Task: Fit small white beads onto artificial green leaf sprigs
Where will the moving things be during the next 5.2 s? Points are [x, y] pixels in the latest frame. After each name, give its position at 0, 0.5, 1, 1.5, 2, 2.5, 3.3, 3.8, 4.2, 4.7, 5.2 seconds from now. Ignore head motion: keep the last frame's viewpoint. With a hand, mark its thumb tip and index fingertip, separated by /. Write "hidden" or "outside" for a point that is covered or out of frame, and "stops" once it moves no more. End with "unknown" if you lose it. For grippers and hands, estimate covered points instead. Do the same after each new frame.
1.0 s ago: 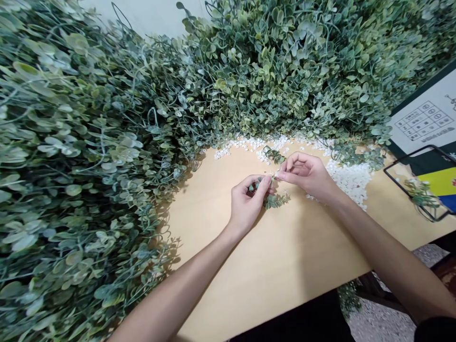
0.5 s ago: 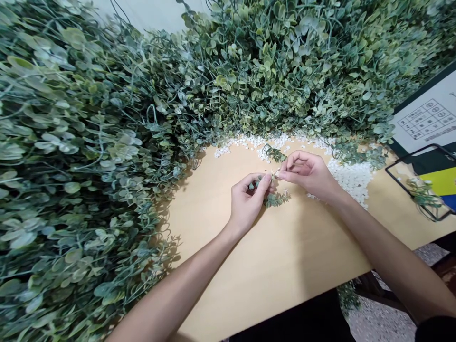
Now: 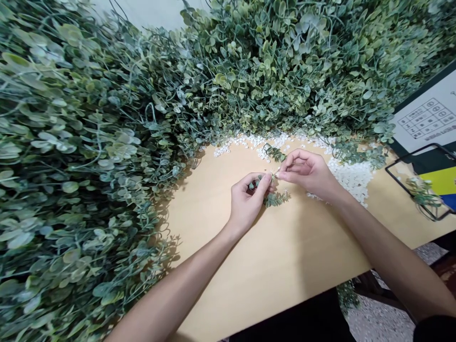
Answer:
green leaf sprig: [271, 195] [271, 195] [270, 194] [270, 193] [270, 194] [270, 195] [270, 196] [268, 192] [259, 178] stops
small white bead: [276, 174] [277, 174] [274, 174] [271, 175] [270, 174] [270, 174] [269, 175] [266, 171] hidden hidden hidden
left hand: [272, 176]/[272, 182] [271, 176]/[272, 183] [272, 176]/[272, 182] [268, 175]/[271, 178] [268, 174]/[271, 178] [270, 174]/[270, 179] [268, 174]/[270, 179] [265, 172]/[267, 175] [277, 183]/[255, 163] [272, 181]/[254, 162] [272, 178]/[257, 175]
right hand: [279, 179]/[288, 168] [279, 180]/[287, 168] [279, 181]/[289, 170] [276, 180]/[286, 180] [276, 177]/[286, 179] [276, 175]/[289, 181] [274, 175]/[290, 185] [281, 165]/[292, 167] [312, 160]/[312, 155] [307, 160]/[302, 159] [309, 165]/[304, 161]

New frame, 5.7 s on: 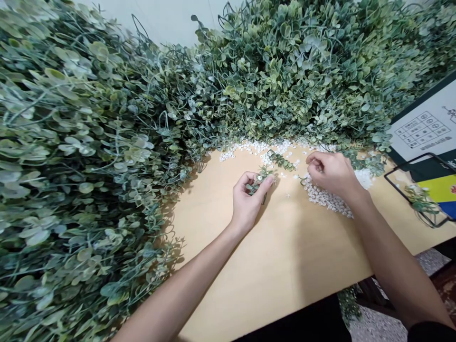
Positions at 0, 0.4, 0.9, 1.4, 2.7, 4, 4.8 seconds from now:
green leaf sprig: [260, 181] [260, 182] [262, 182] [264, 184] [272, 189] stops
small white bead: hidden hidden hidden [298, 161] [280, 176] stops
left hand: [272, 179]/[261, 186] [273, 179]/[262, 177] [272, 179]/[267, 176] [275, 180]/[271, 177] [280, 182]/[279, 189] [278, 182]/[276, 187] [274, 181]/[273, 187]
right hand: [315, 166]/[308, 165] [312, 168]/[306, 165] [309, 165]/[304, 164] [302, 165]/[300, 164] [282, 178]/[288, 172] stops

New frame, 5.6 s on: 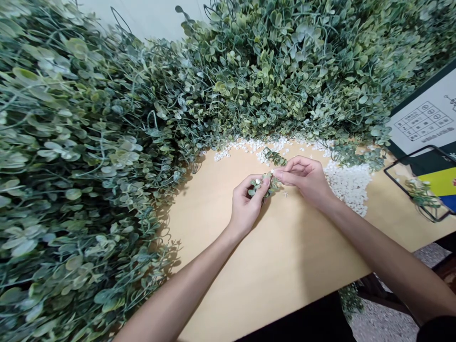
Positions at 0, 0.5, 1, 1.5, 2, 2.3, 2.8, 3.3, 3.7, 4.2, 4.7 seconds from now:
green leaf sprig: [264, 187] [265, 189] [265, 191] [266, 193] [265, 197] [265, 197] [266, 198] [263, 186] [258, 183] stops
left hand: [270, 181]/[269, 186] [268, 181]/[269, 186] [266, 181]/[267, 189] [270, 181]/[267, 192] [270, 182]/[269, 193] [269, 181]/[270, 193] [270, 181]/[270, 193] [265, 176]/[263, 176] [278, 187]/[262, 178] [275, 182]/[260, 184] [273, 180]/[262, 179]
right hand: [277, 176]/[287, 173] [277, 181]/[286, 171] [275, 187]/[282, 174] [276, 186]/[282, 176] [276, 185]/[282, 176] [275, 185]/[283, 177] [273, 183]/[281, 180] [303, 147]/[308, 148] [306, 167]/[304, 164] [305, 166]/[302, 162] [303, 166]/[297, 166]

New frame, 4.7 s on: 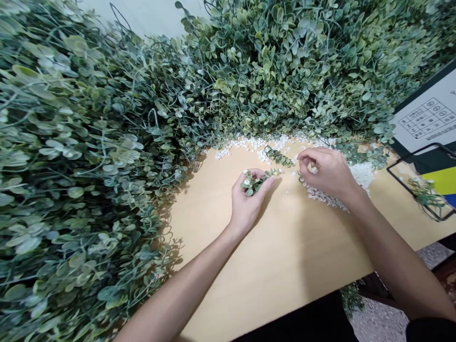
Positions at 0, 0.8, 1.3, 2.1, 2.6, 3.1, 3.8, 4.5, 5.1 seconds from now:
green leaf sprig: [256, 181] [254, 183] [255, 184] [255, 184] [256, 185] [255, 186] [256, 187] [256, 189] [264, 176]
small white bead: hidden hidden [278, 172] [278, 172] [277, 175] [277, 177] [275, 178] [275, 180] hidden
left hand: [274, 179]/[263, 178] [272, 177]/[269, 179] [274, 178]/[270, 181] [273, 178]/[269, 181] [271, 179]/[270, 182] [273, 178]/[272, 184] [274, 180]/[277, 180] [276, 181]/[277, 186] [268, 175]/[271, 172]
right hand: [304, 164]/[298, 164] [288, 170]/[276, 172] [282, 171]/[285, 163] [282, 173]/[286, 164] [282, 177]/[284, 167] [280, 183]/[287, 170] [278, 184]/[289, 176] [278, 189]/[289, 180] [283, 177]/[296, 168]

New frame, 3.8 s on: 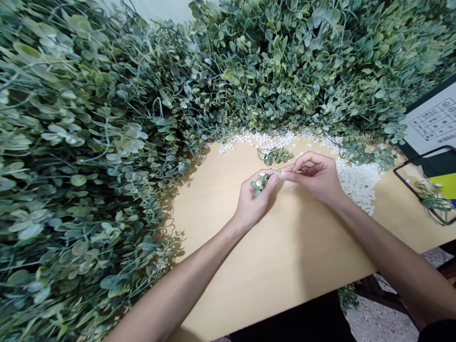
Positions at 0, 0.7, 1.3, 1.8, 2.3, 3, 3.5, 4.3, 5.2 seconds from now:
green leaf sprig: [261, 182] [261, 185] [269, 172] hidden hidden hidden hidden hidden hidden
green leaf sprig: [276, 156] [276, 156] [276, 156] [276, 156] [264, 153] [268, 158] [266, 167] [272, 172] [269, 171]
left hand: [279, 176]/[282, 177] [282, 177]/[282, 183] [274, 171]/[277, 168] [271, 171]/[264, 158] [264, 168]/[255, 163] [271, 173]/[255, 163] [277, 181]/[263, 171] [283, 187]/[276, 178] [279, 180]/[278, 171]
right hand: [284, 181]/[295, 173] [284, 185]/[295, 178] [290, 174]/[303, 165] [385, 251]/[365, 234] [284, 151]/[275, 156] [315, 141]/[311, 139] [322, 147]/[317, 140] [306, 155]/[295, 155] [322, 143]/[323, 146]

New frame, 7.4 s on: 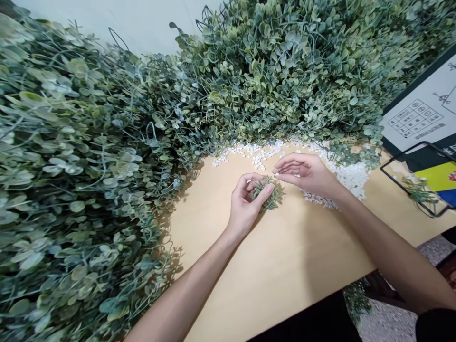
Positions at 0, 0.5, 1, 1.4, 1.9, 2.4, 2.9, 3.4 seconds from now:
green leaf sprig: [267, 193] [268, 195] [267, 197] [265, 197] [268, 199] [268, 200] [267, 202] [261, 192]
small white bead: [276, 175] [272, 174] [269, 176] [267, 179] [270, 179] [268, 181] [267, 183] hidden
left hand: [272, 188]/[264, 181] [268, 185]/[267, 187] [269, 184]/[266, 189] [263, 182]/[262, 187] stops
right hand: [277, 180]/[276, 169] [272, 177]/[274, 172] [269, 182]/[272, 176] [269, 186]/[273, 175] [272, 186]/[275, 171] [270, 190]/[273, 176] [268, 189]/[273, 180] [303, 141]/[305, 143]

